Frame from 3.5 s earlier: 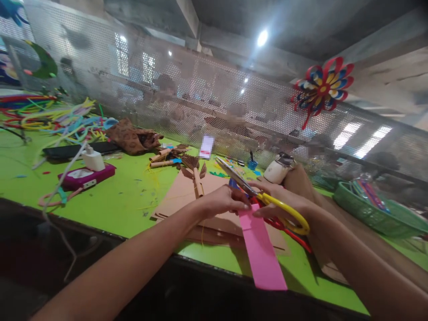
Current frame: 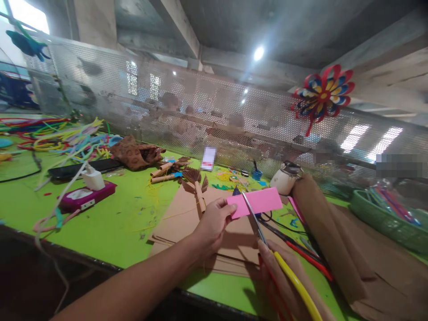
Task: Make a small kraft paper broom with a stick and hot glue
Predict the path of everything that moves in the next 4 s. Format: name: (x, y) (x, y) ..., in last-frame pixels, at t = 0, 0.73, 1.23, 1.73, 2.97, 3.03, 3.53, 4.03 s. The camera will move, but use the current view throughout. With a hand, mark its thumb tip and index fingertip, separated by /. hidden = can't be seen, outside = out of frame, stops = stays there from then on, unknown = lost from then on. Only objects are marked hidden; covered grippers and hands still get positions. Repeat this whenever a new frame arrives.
scissors with yellow and red handles: (269, 254) (268, 257) (270, 257) (269, 257) (333, 261) (322, 246) (308, 238) (299, 234)
pink paper strip: (254, 202) (249, 212) (250, 215) (252, 213) (261, 218) (263, 222) (264, 220) (261, 218)
left hand: (242, 206)/(241, 202) (238, 214)/(240, 211) (240, 217)/(238, 214) (239, 216)/(240, 211) (251, 216)/(246, 216) (254, 220)/(248, 221) (252, 215)/(248, 213) (253, 214)/(252, 209)
right hand: (259, 244)/(254, 256) (255, 243)/(249, 248) (262, 242)/(253, 258) (259, 242)/(253, 262) (304, 253)/(303, 240) (295, 239)/(297, 228) (281, 232)/(292, 209) (274, 230)/(279, 209)

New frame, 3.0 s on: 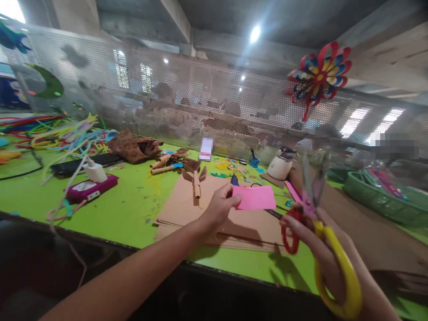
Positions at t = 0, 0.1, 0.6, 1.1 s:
scissors with yellow and red handles: (316, 227) (307, 216) (295, 211) (288, 208)
right hand: (291, 223)/(291, 213) (283, 212)/(286, 204) (271, 207)/(282, 188) (266, 207)/(271, 189)

